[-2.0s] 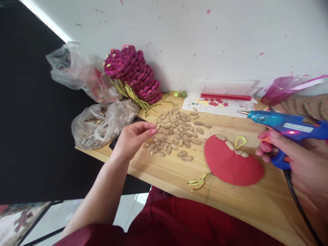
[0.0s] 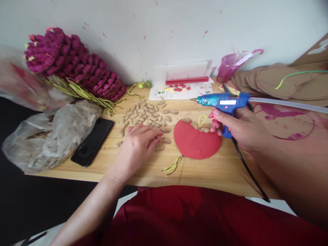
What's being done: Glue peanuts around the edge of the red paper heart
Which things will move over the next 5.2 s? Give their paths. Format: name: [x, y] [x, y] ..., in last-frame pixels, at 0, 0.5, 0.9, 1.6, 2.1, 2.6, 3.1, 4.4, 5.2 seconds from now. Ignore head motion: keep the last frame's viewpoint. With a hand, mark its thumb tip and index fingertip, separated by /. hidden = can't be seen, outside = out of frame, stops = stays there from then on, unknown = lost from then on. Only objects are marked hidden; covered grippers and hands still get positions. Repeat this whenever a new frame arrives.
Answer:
blue hot glue gun: [227, 104] [225, 105] [230, 101] [225, 104] [225, 103] [228, 101] [222, 103] [240, 94] [241, 94]
left hand: [160, 138]/[163, 137] [150, 135]/[152, 136] [159, 141]/[164, 139] [168, 144]/[172, 144] [177, 153]/[181, 149] [176, 154]/[182, 152] [178, 154]/[183, 151] [207, 116]/[203, 122] [203, 116]/[204, 120]
right hand: [210, 110]/[213, 117] [208, 111]/[213, 120] [214, 107]/[213, 114] [211, 109]/[214, 120] [211, 110]/[212, 118] [213, 108]/[215, 116] [211, 110]/[208, 111] [223, 94]/[221, 105] [223, 94]/[222, 105]

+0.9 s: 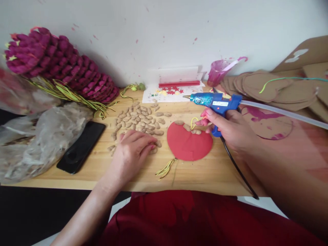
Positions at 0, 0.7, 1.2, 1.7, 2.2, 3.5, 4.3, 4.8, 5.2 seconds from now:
blue hot glue gun: [218, 105] [214, 107] [214, 106] [217, 104] [211, 106] [227, 98] stops
left hand: [152, 144]/[157, 142] [161, 147]/[165, 146] [170, 156]/[174, 152] [169, 157]/[175, 154] [171, 157]/[175, 153] [199, 119]/[195, 124] [195, 119]/[196, 122] [196, 119]/[196, 122] [191, 110]/[193, 114]
right hand: [204, 110]/[203, 116] [201, 112]/[205, 122] [201, 113]/[203, 121] [203, 111]/[206, 119] [201, 113]/[199, 113] [212, 98]/[211, 108] stops

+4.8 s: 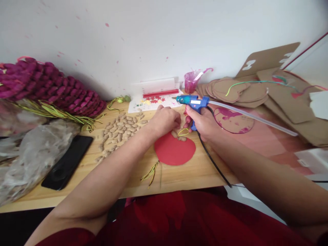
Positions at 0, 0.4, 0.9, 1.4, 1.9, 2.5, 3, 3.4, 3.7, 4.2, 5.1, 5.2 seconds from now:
left hand: [176, 123]/[178, 125] [171, 115]/[174, 119] [137, 115]/[140, 113] [149, 137]/[152, 135] [149, 127]/[151, 130] [119, 109]/[122, 115] [111, 107]/[111, 119] [113, 116]/[110, 127] [114, 119]/[115, 125] [124, 118]/[119, 128] [134, 121]/[137, 122] [135, 120]/[138, 122]
right hand: [183, 104]/[186, 112] [183, 103]/[187, 113] [183, 103]/[188, 111] [180, 106]/[186, 112] stops

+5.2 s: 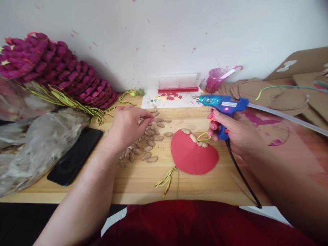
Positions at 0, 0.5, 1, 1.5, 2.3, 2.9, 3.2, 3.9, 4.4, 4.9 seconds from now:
blue hot glue gun: [227, 105] [226, 106] [226, 106] [223, 108] [216, 113] [213, 116] [213, 116] [215, 114] [220, 110] [228, 106]
peanut shell: [168, 134] [168, 134] [170, 132] [178, 132] stops
left hand: [151, 118]/[154, 120] [165, 128]/[166, 130] [167, 132]/[168, 133] [176, 134]/[176, 133] [171, 134]/[172, 129] [171, 133]/[174, 131] [176, 132]/[176, 133] [171, 122]/[168, 128] [167, 114]/[163, 121] [170, 87]/[160, 110]
right hand: [210, 110]/[212, 117] [208, 111]/[211, 118] [208, 112]/[211, 118] [205, 114]/[209, 121] [200, 117]/[207, 126] [198, 121]/[203, 129] [197, 122]/[203, 130] [199, 119]/[205, 128] [204, 115]/[208, 124] [209, 112]/[212, 120]

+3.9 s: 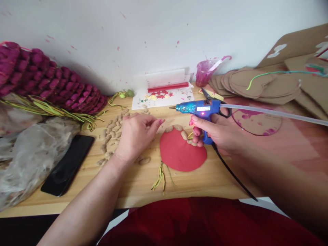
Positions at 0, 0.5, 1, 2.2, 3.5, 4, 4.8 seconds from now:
blue hot glue gun: [202, 109] [207, 105] [214, 100] [212, 101] [209, 103] [218, 100] [219, 111]
peanut shell: [169, 129] [169, 129] [169, 129] [169, 129] [171, 128] [169, 114] [164, 107]
left hand: [161, 121]/[159, 127] [154, 114]/[152, 121] [148, 86]/[143, 111] [163, 123]/[166, 124] [167, 129]/[170, 129] [172, 116]/[168, 114] [164, 105]/[162, 113]
right hand: [187, 117]/[195, 124] [191, 112]/[197, 120] [195, 108]/[200, 116] [195, 107]/[201, 116] [193, 110]/[198, 117] [200, 109]/[202, 121] [200, 121]/[204, 134]

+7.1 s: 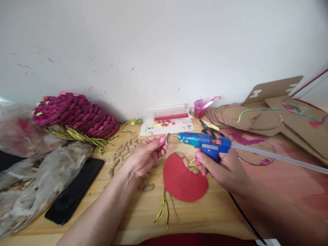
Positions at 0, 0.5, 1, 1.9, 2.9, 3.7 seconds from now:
right hand: [197, 152]/[201, 162] [196, 154]/[201, 165] [194, 157]/[199, 169] [195, 156]/[200, 168] [194, 155]/[199, 166] [194, 155]/[198, 165]

